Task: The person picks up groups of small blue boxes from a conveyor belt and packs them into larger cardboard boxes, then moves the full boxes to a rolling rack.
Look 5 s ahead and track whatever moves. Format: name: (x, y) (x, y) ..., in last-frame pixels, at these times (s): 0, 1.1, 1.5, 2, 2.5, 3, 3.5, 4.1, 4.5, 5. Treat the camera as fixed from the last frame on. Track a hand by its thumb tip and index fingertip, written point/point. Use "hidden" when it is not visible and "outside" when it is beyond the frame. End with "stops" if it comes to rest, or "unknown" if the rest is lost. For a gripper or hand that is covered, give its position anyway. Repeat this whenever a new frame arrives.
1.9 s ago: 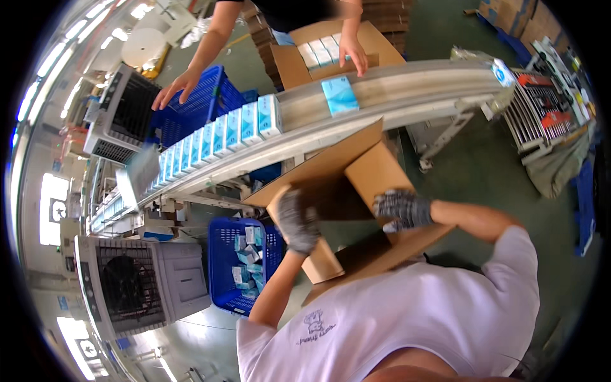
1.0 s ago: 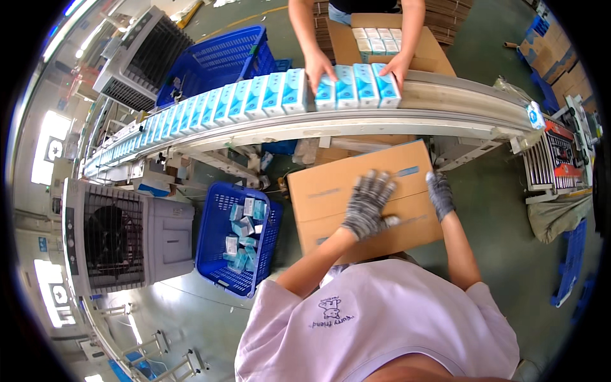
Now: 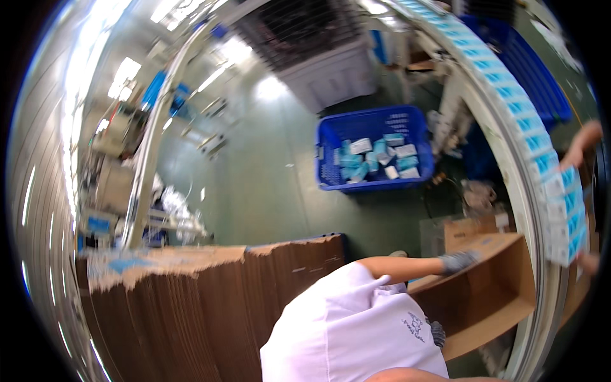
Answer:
brown cardboard box: (473, 291) (464, 288) (477, 296) (476, 284) (449, 293) (436, 280) stops
bunch of blue tissue packs: hidden hidden hidden hidden (549, 262) (547, 275) (562, 293) (558, 207) (562, 223) (436, 296)
left hand: (468, 261)/(470, 256) (465, 233)/(461, 214) (452, 273)/(466, 257) (451, 272)/(460, 257) (468, 298)/(477, 282) (546, 264)/(556, 250) (560, 288)/(568, 257) (566, 184)/(556, 180) (570, 181)/(566, 196) (441, 260)/(438, 270)
right hand: (423, 331)/(425, 323) (480, 338)/(494, 330) (479, 341)/(492, 335) (456, 316)/(464, 312) (476, 355)/(482, 357) (548, 306)/(549, 307) (557, 318)/(561, 317) (572, 247)/(563, 243) (571, 268)/(566, 257) (461, 306)/(457, 298)

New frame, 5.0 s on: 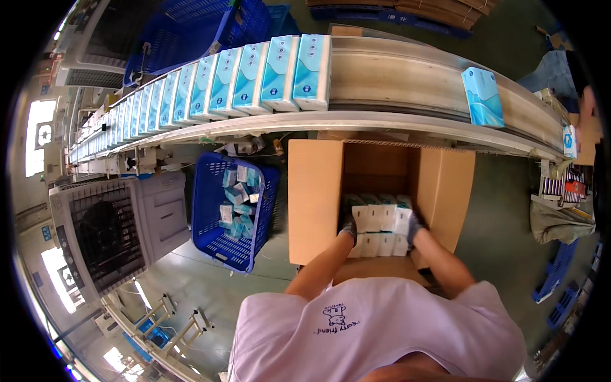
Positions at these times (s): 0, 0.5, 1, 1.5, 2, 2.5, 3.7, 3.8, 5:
bunch of blue tissue packs: (380, 227) (355, 217) stops
bunch of blue tissue packs: hidden (278, 76) (328, 67) (217, 79) (280, 65) (364, 117) (358, 167) stops
blue tissue pack: hidden hidden hidden hidden hidden hidden (177, 99) (178, 98) (160, 245)
left hand: (347, 207)/(357, 208) (259, 129)/(254, 103) (321, 79)/(310, 78) (178, 92)/(186, 96) (218, 58)/(246, 59) (281, 108)/(305, 97) (228, 99)/(203, 94) (228, 98)/(206, 92) (255, 135)/(244, 121)
right hand: (402, 210)/(393, 208) (397, 144)/(390, 124) (368, 69)/(388, 57) (252, 71)/(280, 54) (360, 50)/(343, 58) (458, 104)/(433, 89) (357, 84)/(353, 76) (353, 85)/(352, 77) (357, 81)/(378, 70)

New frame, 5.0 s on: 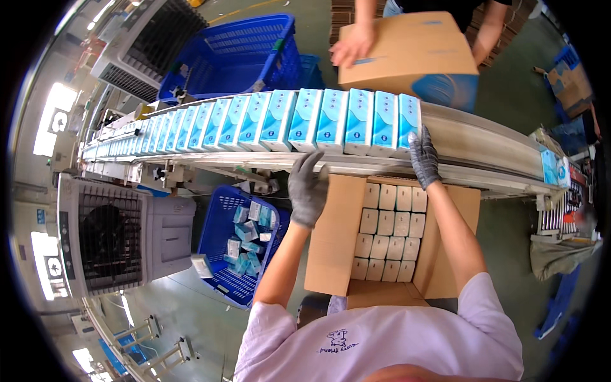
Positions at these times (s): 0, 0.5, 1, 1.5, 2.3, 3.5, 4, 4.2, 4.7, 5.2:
bunch of blue tissue packs: (368, 122) (410, 123) (310, 112) (379, 112) (382, 272) stops
bunch of blue tissue packs: hidden hidden hidden hidden (296, 123) (260, 112) (293, 115) (354, 116) (435, 229) (389, 214)
left hand: (325, 170)/(317, 155) (402, 131)/(376, 125) (274, 111)/(262, 121) (319, 89)/(337, 96) (325, 220)/(330, 205) (222, 115)/(224, 119) (248, 96)/(260, 108) (294, 96)/(311, 101) (368, 237)/(357, 187) (310, 182)/(312, 181)
right hand: (411, 134)/(423, 125) (438, 129)/(449, 121) (373, 112)/(374, 107) (437, 103)/(418, 99) (443, 234)/(443, 223) (303, 113)/(315, 103) (357, 109)/(348, 103) (413, 107)/(395, 103) (464, 218)/(457, 214) (428, 224)/(435, 208)

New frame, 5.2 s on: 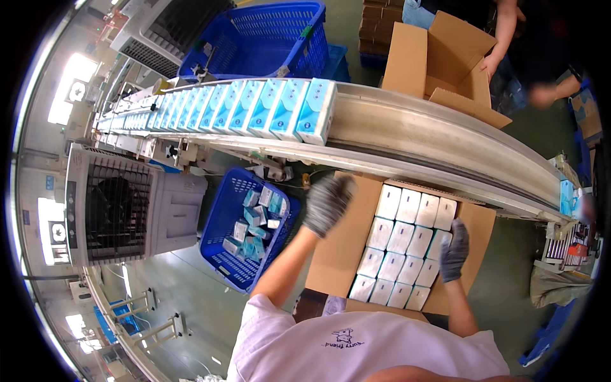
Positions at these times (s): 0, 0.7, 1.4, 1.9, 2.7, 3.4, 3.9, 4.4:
blue tissue pack: hidden (260, 105) (435, 110) (462, 142) (511, 141) (500, 57) stops
blue tissue pack: hidden hidden hidden (429, 121) (523, 160) (544, 188) (529, 171) (531, 179)
blue tissue pack: (567, 198) (567, 198) (567, 198) (567, 198) (567, 198) (567, 198) (561, 199) (555, 174)
left hand: (347, 180)/(348, 179) (276, 96)/(260, 82) (467, 111)/(445, 73) (419, 147)/(407, 112) (501, 165)/(491, 133) (512, 187)/(522, 162) (498, 187)/(507, 165) (499, 192)/(514, 175)
right hand: (447, 235)/(456, 222) (425, 255)/(435, 236) (448, 150)/(492, 134) (479, 165)/(491, 161) (528, 169)/(532, 173) (535, 185)/(539, 174) (566, 211)/(571, 210) (552, 194)/(561, 184)

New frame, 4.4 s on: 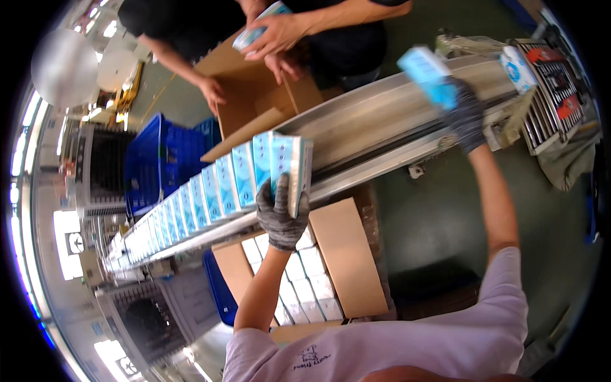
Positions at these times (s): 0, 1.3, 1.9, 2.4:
blue tissue pack: (290, 172) outside (237, 41) hidden
blue tissue pack: (429, 77) outside (328, 44) (328, 44)
left hand: (302, 194)/(285, 176) (288, 18)/(276, 0) (312, 154)/(294, 120) (230, 248)/(220, 233)
right hand: (451, 100)/(453, 77) (319, 4)/outside (379, 298)/(385, 283) (309, 341)/(304, 329)

